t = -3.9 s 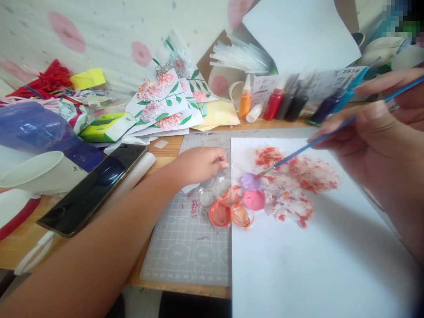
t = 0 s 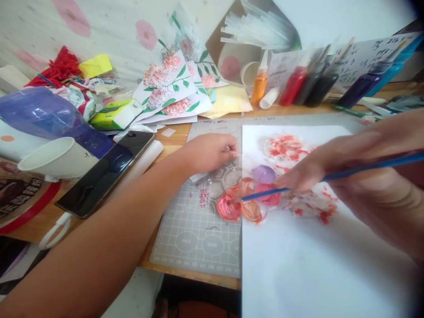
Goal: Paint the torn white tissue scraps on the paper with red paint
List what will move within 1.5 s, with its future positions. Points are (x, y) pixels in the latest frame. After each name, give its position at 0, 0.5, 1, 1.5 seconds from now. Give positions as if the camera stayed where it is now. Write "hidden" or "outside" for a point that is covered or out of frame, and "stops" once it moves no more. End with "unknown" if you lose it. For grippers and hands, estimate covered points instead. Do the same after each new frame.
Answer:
blue paintbrush: hidden (324, 160) (319, 148) (324, 159)

